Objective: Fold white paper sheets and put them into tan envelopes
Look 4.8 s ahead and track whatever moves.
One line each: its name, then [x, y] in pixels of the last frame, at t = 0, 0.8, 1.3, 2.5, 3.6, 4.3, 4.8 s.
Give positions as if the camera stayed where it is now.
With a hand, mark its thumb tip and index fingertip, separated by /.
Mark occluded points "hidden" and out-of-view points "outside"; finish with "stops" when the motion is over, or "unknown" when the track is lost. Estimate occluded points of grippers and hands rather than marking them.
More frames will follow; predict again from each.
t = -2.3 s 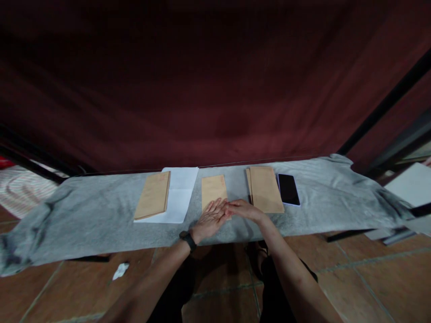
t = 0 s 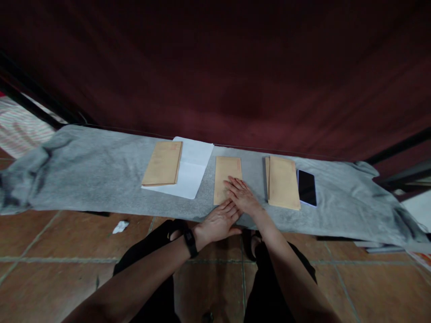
left hand: [242, 233]/[244, 212] [224, 208]/[231, 202] [218, 206]/[227, 203] [223, 198]/[226, 191] [240, 173]/[242, 163] [237, 192]/[240, 179] [236, 203]/[239, 190]
right hand: [228, 193]/[224, 183] [233, 193]/[231, 182] [233, 193]/[232, 182] [233, 197]/[229, 186] [219, 222]/[218, 198] [236, 202]/[231, 206] [239, 191]/[235, 195]

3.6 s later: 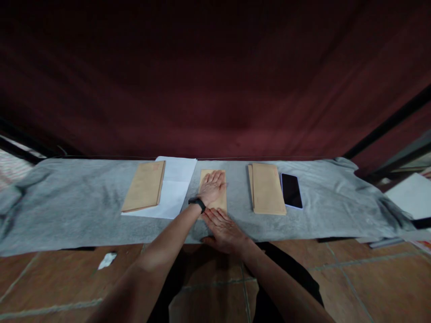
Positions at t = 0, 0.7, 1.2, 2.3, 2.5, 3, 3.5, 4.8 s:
left hand: [224, 185]/[225, 175] [222, 205]/[224, 191] [221, 218]/[223, 203] [222, 241]/[225, 221] [222, 239]/[225, 220] [213, 216]/[212, 202] [213, 215]/[215, 201] [218, 205]/[219, 193]
right hand: [203, 242]/[201, 215] [216, 218]/[213, 222] [220, 206]/[218, 210] [210, 207]/[205, 200] [212, 204]/[209, 195] [217, 204]/[218, 192] [218, 212]/[219, 196] [212, 227]/[214, 212]

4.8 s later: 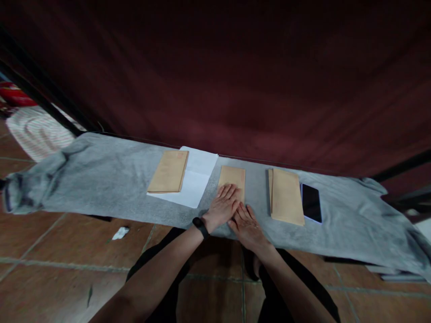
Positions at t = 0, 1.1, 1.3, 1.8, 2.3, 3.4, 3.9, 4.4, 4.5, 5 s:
left hand: [237, 202]/[239, 191] [243, 193]/[246, 184] [242, 191]/[243, 182] [233, 191]/[231, 180] [231, 194]/[229, 182] [245, 232]/[247, 216] [242, 234]/[245, 215] [241, 234]/[245, 214] [241, 235]/[245, 214] [241, 232]/[242, 211]
right hand: [229, 222]/[231, 208] [229, 223]/[233, 209] [230, 224]/[232, 209] [232, 225]/[234, 207] [243, 213]/[240, 203] [239, 191]/[239, 183] [240, 196]/[242, 186] [242, 199]/[244, 188] [242, 199]/[244, 188] [238, 204]/[239, 191]

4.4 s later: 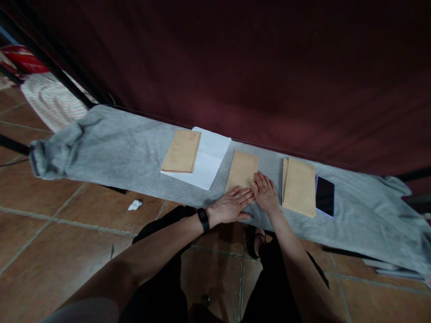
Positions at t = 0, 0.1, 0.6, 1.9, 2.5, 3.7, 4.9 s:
tan paper envelope: [242, 176] [242, 176] [242, 176] [243, 174] [263, 162] [248, 174] [247, 174]
left hand: [251, 218]/[256, 200] [251, 218]/[256, 200] [251, 216]/[253, 197] [234, 184]/[229, 173] [244, 175]/[243, 172] unknown
right hand: [253, 185]/[256, 174] [253, 186]/[256, 175] [250, 190]/[251, 177] [241, 201]/[251, 184] [269, 181]/[266, 169] [253, 191]/[257, 193] [239, 205]/[246, 190]

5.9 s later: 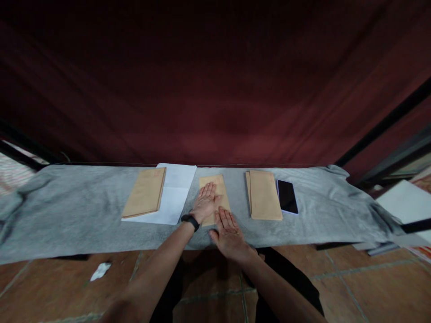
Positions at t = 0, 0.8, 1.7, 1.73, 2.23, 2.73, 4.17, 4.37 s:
tan paper envelope: [214, 198] [214, 198] [213, 196] [213, 195] [206, 184] [210, 183] [213, 198] [212, 199]
left hand: [218, 197]/[215, 185] [218, 225]/[219, 210] [218, 223]/[222, 213] [219, 223]/[222, 212] [206, 202]/[210, 200] [205, 203]/[200, 208] [203, 218]/[206, 205] [202, 218]/[206, 206]
right hand: [212, 232]/[216, 213] [226, 217]/[228, 204] [228, 205]/[227, 207] [228, 205]/[226, 206] [226, 198]/[223, 200] [216, 203]/[216, 205] [218, 210]/[219, 199] [217, 205]/[219, 194]

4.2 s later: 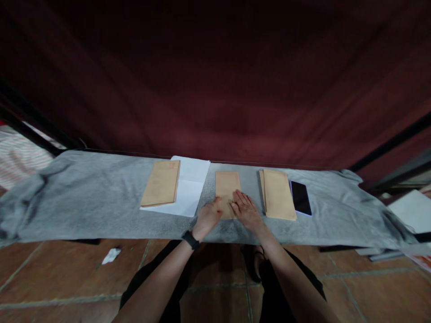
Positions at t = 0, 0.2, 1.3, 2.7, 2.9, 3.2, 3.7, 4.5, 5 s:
left hand: [219, 212]/[221, 200] [218, 212]/[221, 200] [220, 213]/[222, 202] [229, 206]/[233, 198] [239, 209]/[241, 200] [238, 200]/[239, 191] [236, 195]/[235, 185] [238, 215]/[243, 205] [241, 229]/[244, 211]
right hand: [233, 205]/[234, 195] [232, 200]/[234, 190] [229, 218]/[232, 203] [239, 213]/[242, 217] [235, 215]/[236, 217] [234, 216]/[236, 218] [234, 217]/[238, 219] [239, 215]/[240, 214] [240, 216]/[241, 218]

